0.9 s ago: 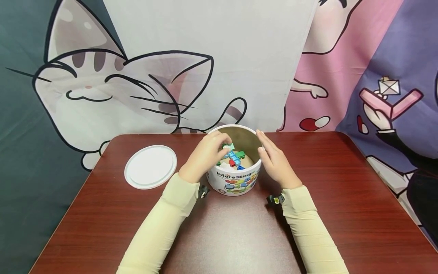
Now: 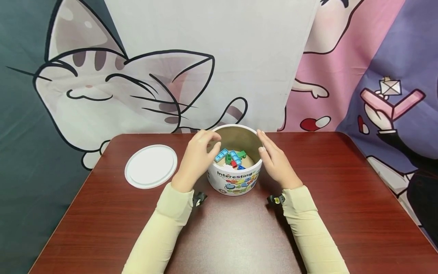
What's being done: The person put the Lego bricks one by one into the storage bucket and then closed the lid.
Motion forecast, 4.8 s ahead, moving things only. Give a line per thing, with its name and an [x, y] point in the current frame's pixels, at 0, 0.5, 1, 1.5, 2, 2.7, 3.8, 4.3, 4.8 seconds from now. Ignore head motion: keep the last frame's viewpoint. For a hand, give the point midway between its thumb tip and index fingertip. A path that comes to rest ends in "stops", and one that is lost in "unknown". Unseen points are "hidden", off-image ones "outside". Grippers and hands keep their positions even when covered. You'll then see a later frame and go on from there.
round white bucket lid: [151, 166] [151, 166] [151, 166] [151, 166] [151, 166] [152, 166] [155, 164] [167, 161] [200, 148]
left hand: [218, 142] [195, 144] [167, 141] [137, 147] [124, 163] [123, 162] [137, 149] [143, 139] [166, 136]

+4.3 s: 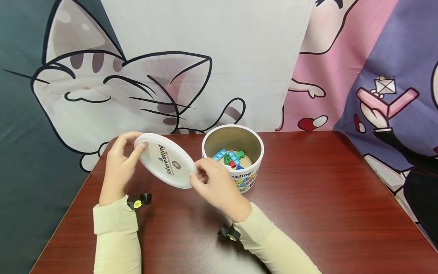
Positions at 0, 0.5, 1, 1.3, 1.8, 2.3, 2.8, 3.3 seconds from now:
round white bucket lid: [166, 161] [199, 147] [219, 133] [229, 140] [233, 145] stops
left hand: [142, 140] [165, 137] [189, 146] [196, 146] [203, 146] [203, 145] [217, 131] [222, 137]
right hand: [192, 175] [227, 154] [246, 144] [257, 140] [258, 143] [259, 150] [244, 129] [241, 131]

